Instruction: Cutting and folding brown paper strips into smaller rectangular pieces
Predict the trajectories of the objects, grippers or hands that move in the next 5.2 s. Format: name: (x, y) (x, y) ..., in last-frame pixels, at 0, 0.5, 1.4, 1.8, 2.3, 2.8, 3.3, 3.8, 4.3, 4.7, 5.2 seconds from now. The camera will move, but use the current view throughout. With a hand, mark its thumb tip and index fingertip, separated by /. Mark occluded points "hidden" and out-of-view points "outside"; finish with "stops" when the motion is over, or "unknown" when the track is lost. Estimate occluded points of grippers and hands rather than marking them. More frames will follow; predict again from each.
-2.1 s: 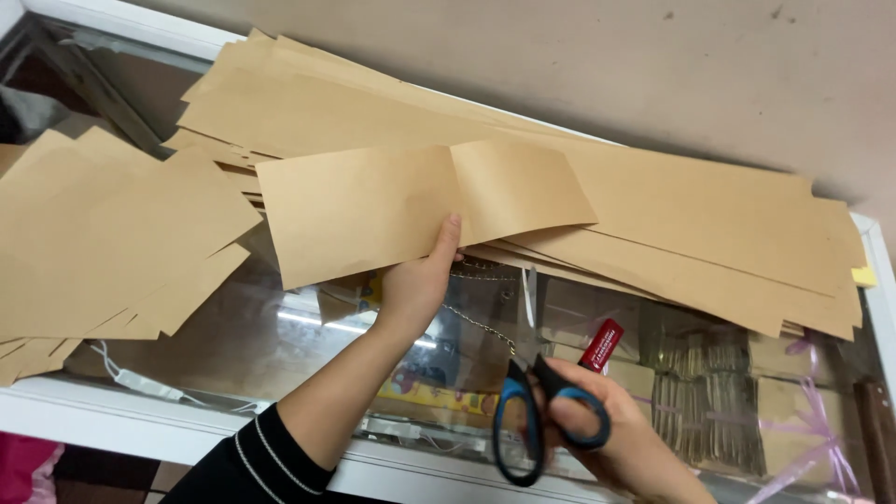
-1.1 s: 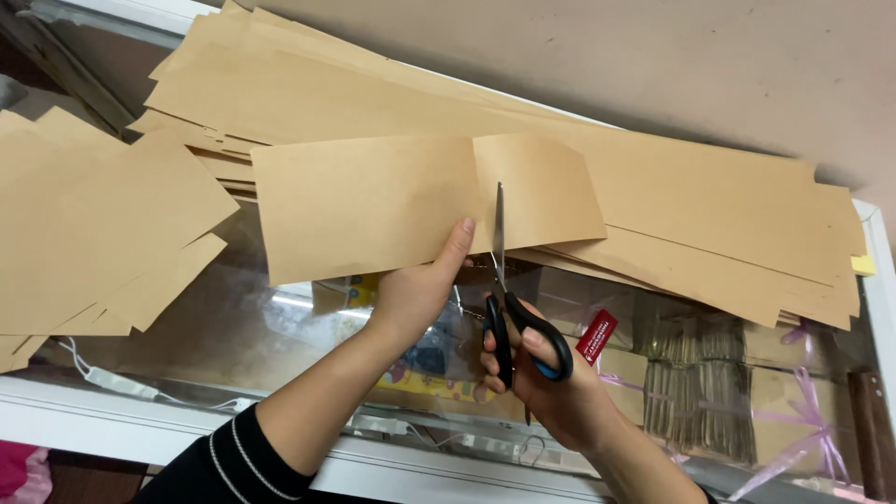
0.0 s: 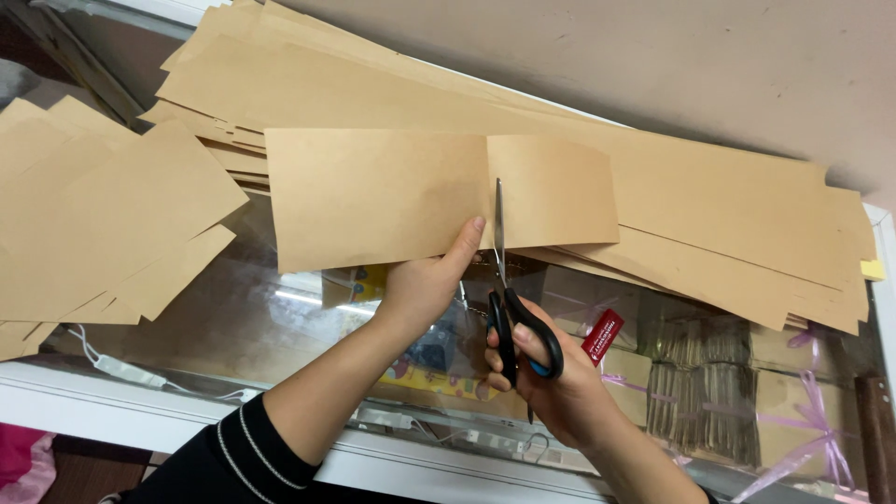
black and blue scissors: (508, 302) (507, 299) (507, 301) (505, 300) (511, 295) (518, 292) (516, 293) (518, 293) (522, 289) (526, 286) (529, 284)
short creased brown paper piece: (417, 196) (412, 193) (411, 193) (411, 200) (412, 192) (422, 195) (419, 197) (421, 198) (430, 199) stops
left hand: (474, 227)/(477, 246) (471, 221)/(475, 239) (471, 221)/(473, 232) (456, 217)/(469, 221) (460, 222)/(486, 226) (469, 232)/(496, 241) (465, 231)/(501, 245) (464, 229)/(500, 247) (474, 235)/(505, 252) stops
right hand: (521, 330)/(493, 299) (516, 334)/(495, 305) (518, 331)/(497, 308) (514, 337)/(495, 300) (523, 330)/(506, 315) (526, 327)/(508, 299) (523, 328)/(508, 296) (526, 325)/(511, 301) (532, 318)/(519, 308) (537, 316)/(522, 305) (542, 312)/(526, 309)

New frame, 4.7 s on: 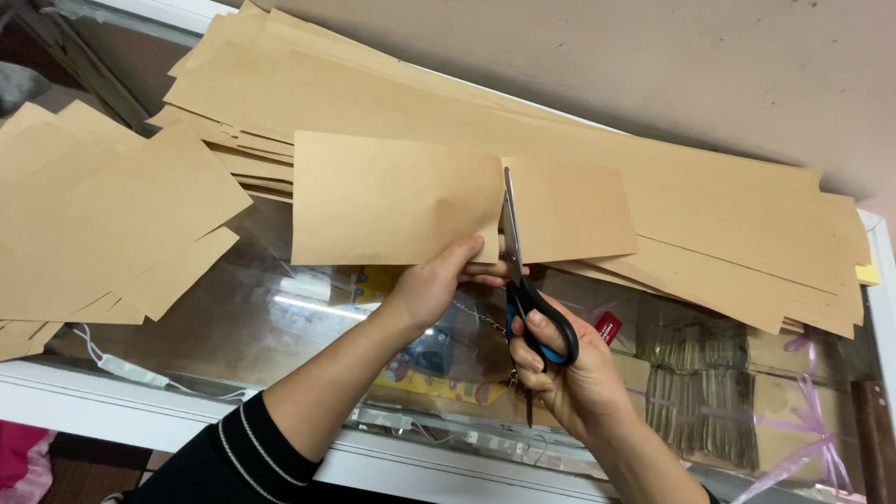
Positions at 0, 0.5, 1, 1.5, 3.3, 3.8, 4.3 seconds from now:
black and blue scissors: (524, 287) (526, 286) (529, 284) (573, 272) hidden hidden (823, 421)
short creased brown paper piece: (431, 202) (435, 202) (435, 202) (361, 202) (3, 212) (117, 224) (117, 224)
left hand: (472, 239)/(500, 253) (475, 243)/(507, 254) (478, 246)/(514, 260) (458, 214)/(488, 225) (24, 297)/outside (203, 177)/(196, 175) (342, 143)/(293, 153)
right hand: (534, 317)/(520, 306) (539, 312)/(524, 310) (544, 310)/(529, 318) (590, 311)/(563, 274) unknown

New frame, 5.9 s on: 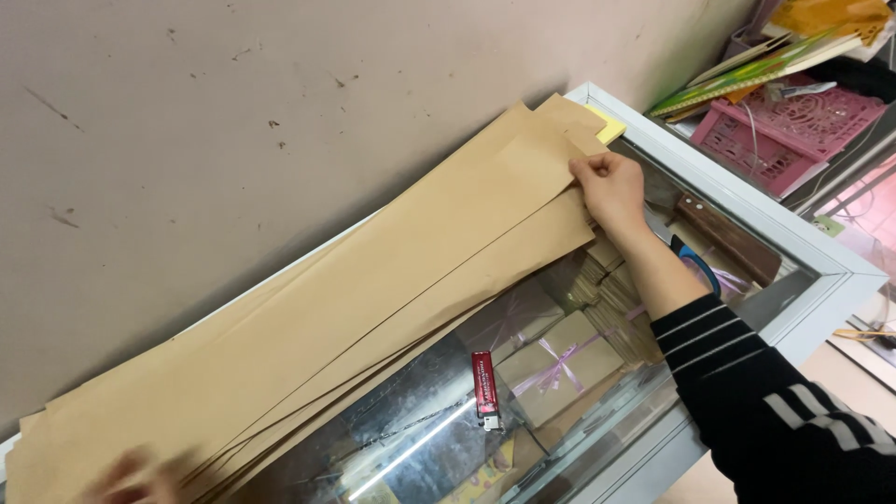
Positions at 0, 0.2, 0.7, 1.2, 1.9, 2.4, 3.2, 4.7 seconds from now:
long brown paper strip: (350, 294) (354, 286) (351, 309) (356, 303) (326, 342) (290, 500) outside outside
red lighter: (486, 389) (486, 389) (486, 389) (486, 389) (593, 267) stops
left hand: (191, 448)/(182, 441) (305, 421)/(302, 403) (311, 367)/(329, 365) outside/(178, 477) outside outside outside outside
right hand: (577, 164)/(577, 171) (582, 159)/(572, 166) (572, 174)/(572, 187) (532, 253)/(556, 215) (586, 335)/(564, 298) (526, 349)/(509, 311) (494, 465)/(461, 420) (487, 464)/(460, 421)

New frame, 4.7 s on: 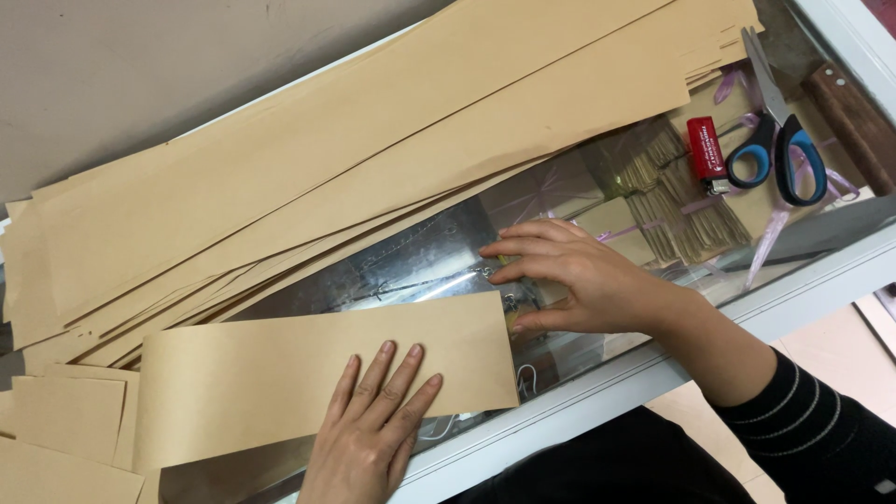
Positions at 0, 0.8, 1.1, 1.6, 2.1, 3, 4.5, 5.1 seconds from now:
long brown paper strip: (325, 378) (324, 378) (324, 378) (324, 379) (332, 381) (386, 362) (350, 371) (410, 349)
left hand: (423, 428)/(440, 380) (425, 430)/(439, 380) (424, 432)/(441, 381) (429, 426)/(439, 381) (438, 419)/(444, 383) (413, 377)/(375, 319) (258, 417)/(195, 377) (297, 396)/(230, 359)
right hand: (516, 338)/(495, 288) (517, 336)/(494, 289) (517, 336)/(495, 289) (517, 336)/(494, 289) (514, 326)/(493, 284) (515, 356)/(490, 279) (520, 356)/(486, 258) (513, 316)/(498, 239)

